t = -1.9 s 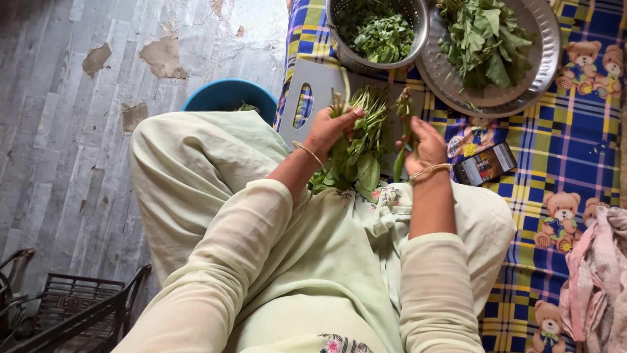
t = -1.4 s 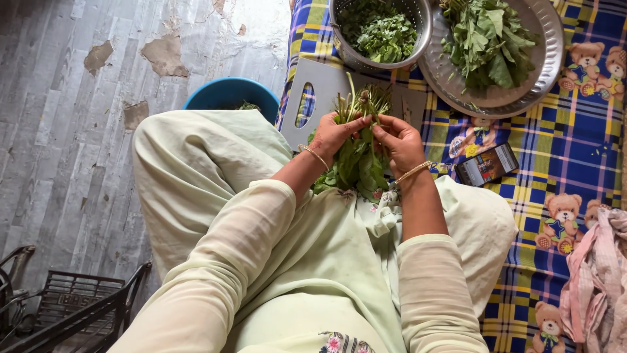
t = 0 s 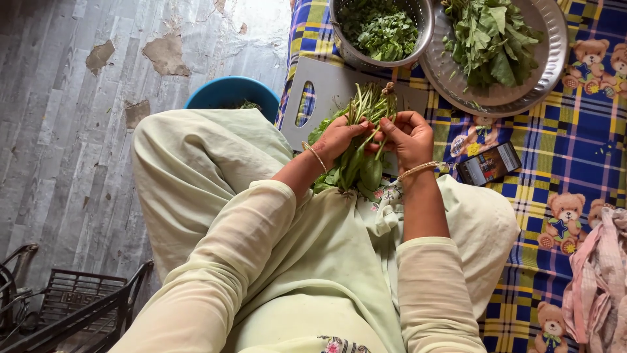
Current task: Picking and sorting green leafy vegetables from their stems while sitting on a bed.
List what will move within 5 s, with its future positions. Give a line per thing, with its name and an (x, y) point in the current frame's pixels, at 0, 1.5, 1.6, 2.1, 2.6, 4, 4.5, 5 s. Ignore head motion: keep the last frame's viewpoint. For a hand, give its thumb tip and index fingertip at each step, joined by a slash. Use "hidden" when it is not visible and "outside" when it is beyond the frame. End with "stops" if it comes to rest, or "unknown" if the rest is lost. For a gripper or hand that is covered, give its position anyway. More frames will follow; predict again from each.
bunch of picked green leaves: (348, 152) (345, 139) (338, 133) (334, 134) hidden (349, 152) (337, 149) (343, 135)
leafy green stalk with root: (384, 123) (404, 124) (405, 122) (302, 52) (212, 65) hidden hidden hidden
left hand: (368, 123)/(373, 125) (373, 117)/(372, 127) (361, 104)/(363, 115) (354, 119)/(355, 122) (282, 76)/(288, 81) (354, 124)/(345, 126) (335, 110)/(325, 110) (346, 120)/(322, 105)
right hand: (386, 118)/(391, 118) (419, 106)/(413, 116) (418, 104)/(413, 118) (304, 46)/(306, 45) (214, 54)/(209, 52) (361, 133)/(403, 109) (371, 136)/(407, 105) (369, 135)/(406, 104)

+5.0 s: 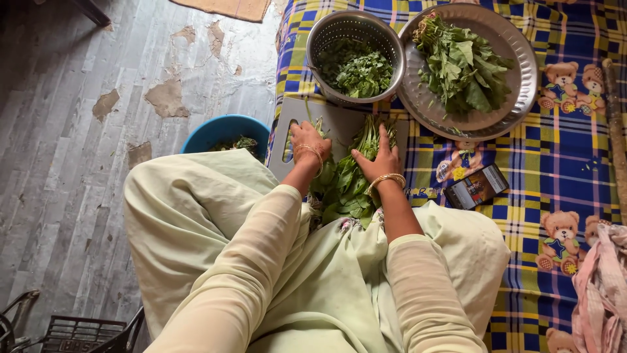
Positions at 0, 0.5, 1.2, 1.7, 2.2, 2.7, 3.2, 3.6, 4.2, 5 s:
bunch of picked green leaves: (317, 155) (316, 149) (309, 152) (315, 154) (306, 173) stops
leafy green stalk with root: hidden hidden hidden hidden hidden hidden (392, 158) (412, 166) (367, 194) (372, 194)
left hand: (329, 140)/(306, 128) (321, 144)/(310, 132) (320, 153)/(307, 128) (334, 144)/(313, 121) (325, 138)/(311, 116) (352, 146)/(351, 133) (367, 161)/(370, 145) (356, 151)/(360, 134) (380, 167)/(382, 159) (354, 152)/(359, 162)
right hand: (352, 153)/(384, 122) (352, 152)/(385, 122) (347, 161)/(385, 131) (363, 149)/(401, 124) (400, 155)/(403, 145) (392, 141)/(395, 149) (397, 145)/(402, 138) (450, 157)/(456, 141) (393, 170)/(389, 155) (385, 166)/(378, 155)

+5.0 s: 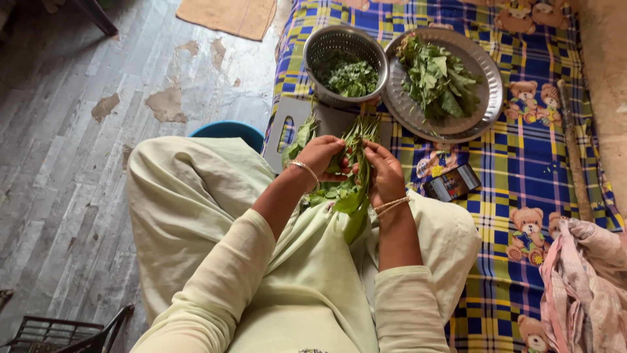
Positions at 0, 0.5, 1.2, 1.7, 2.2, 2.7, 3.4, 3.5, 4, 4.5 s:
leafy green stalk with root: (358, 176) (358, 177) (359, 181) (368, 174) (372, 180) (368, 159) (374, 161) (381, 166) (371, 173) (363, 172)
handful of plucked green leaves: hidden hidden hidden hidden hidden (314, 162) (319, 159) (320, 159) (321, 149) (332, 179)
left hand: (343, 139)/(347, 150) (342, 146)/(342, 156) (357, 149)/(347, 150) (322, 127)/(322, 136) (360, 174)/(352, 172) (332, 140)/(323, 152) (335, 143)/(324, 155) (334, 140)/(323, 152) (330, 137)/(333, 142) (346, 164)/(349, 171)
right hand: (368, 151)/(363, 142) (361, 153)/(361, 146) (356, 162)/(365, 139) (361, 160)/(368, 141) (374, 157)/(380, 138) (372, 157)/(376, 152) (382, 155)/(386, 151) (386, 157)/(390, 152) (381, 154)/(378, 142) (371, 152)/(376, 140)

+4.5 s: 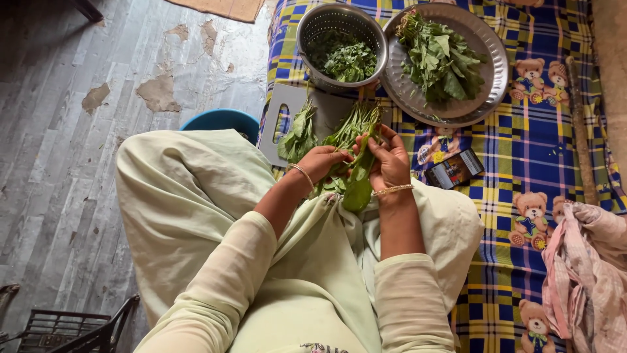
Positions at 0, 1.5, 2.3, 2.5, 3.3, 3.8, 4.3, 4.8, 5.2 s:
leafy green stalk with root: (363, 160) (357, 160) (368, 161) (371, 162) (377, 152) (387, 148) (389, 149) (366, 142) (367, 143)
handful of plucked green leaves: (331, 167) (328, 155) (333, 159) (328, 147) (326, 153) (324, 154) (323, 142) (342, 151) (340, 152)
left hand: (345, 151)/(349, 159) (348, 143)/(350, 141) (349, 146)/(355, 148) (338, 132)/(343, 136) (341, 145)/(345, 145) (342, 144)/(342, 152) (343, 135)/(337, 140) (372, 140)/(365, 139) (357, 136)/(362, 140)
right hand: (371, 139)/(377, 126) (363, 143)/(364, 133) (377, 145)/(372, 150) (385, 142)/(377, 142) (393, 134)/(383, 125) (405, 131)/(397, 128) (408, 133)/(394, 125) (381, 130)/(365, 116) (382, 129)/(366, 117)

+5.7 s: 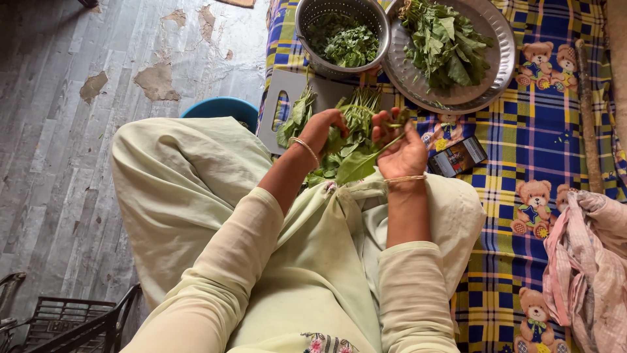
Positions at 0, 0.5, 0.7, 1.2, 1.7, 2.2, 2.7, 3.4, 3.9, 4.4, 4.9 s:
leafy green stalk with root: (388, 137) (384, 132) (383, 132) (388, 132) (417, 134) (412, 135) (346, 87) hidden hidden hidden hidden
handful of plucked green leaves: (333, 139) (351, 154) (350, 155) (352, 159) (305, 123) (307, 118) hidden hidden hidden hidden hidden
left hand: (340, 118)/(345, 125) (375, 150)/(359, 146) (370, 150)/(359, 144) (371, 155)/(366, 159) (309, 115)/(306, 115) (315, 98)/(298, 104) (295, 91)/(294, 88) (196, 73)/(185, 60) (235, 80)/(231, 64) (318, 98)/(321, 96) (364, 95)/(347, 95)
right hand: (410, 118)/(395, 110) (408, 120)/(393, 108) (405, 118)/(392, 108) (399, 123)/(388, 122) (438, 128)/(430, 121) (430, 126)/(419, 121) (353, 80)/(337, 84) (194, 64)/(186, 67) (269, 72)/(262, 73) (390, 107)/(387, 103) (365, 113)/(366, 101)

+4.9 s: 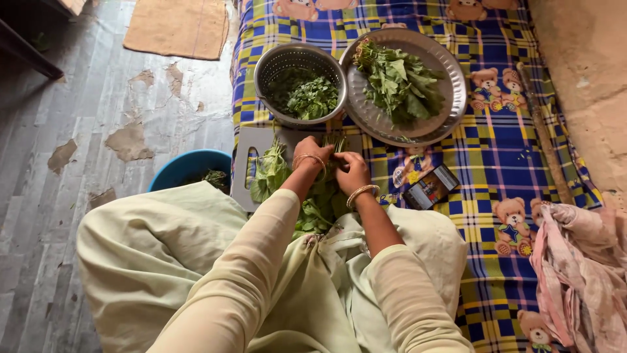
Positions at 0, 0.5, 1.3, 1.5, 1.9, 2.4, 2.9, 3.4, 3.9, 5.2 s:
leafy green stalk with root: (329, 162) (328, 163) (326, 203) (326, 205) (326, 200) (329, 193) (384, 185) (351, 180) (354, 184) (332, 224)
handful of plucked green leaves: hidden hidden hidden hidden hidden hidden (272, 195) (324, 206) (308, 215) (297, 182)
left hand: (333, 146)/(317, 147) (332, 141)/(330, 142) (313, 173)/(313, 168) (313, 179)/(314, 180) (315, 180)/(315, 188) (282, 203)/(294, 209) (274, 189)/(285, 199) (330, 190)/(342, 198) (314, 201)/(317, 216) (298, 173)/(304, 172)
right hand: (337, 165)/(336, 153) (343, 159)/(344, 151) (329, 192)/(325, 184) (325, 195)/(325, 187) (326, 192)/(325, 186) (340, 195)/(339, 193) (397, 167)/(392, 168) (355, 179)/(349, 179) (361, 174)/(359, 175) (333, 205)/(324, 200)

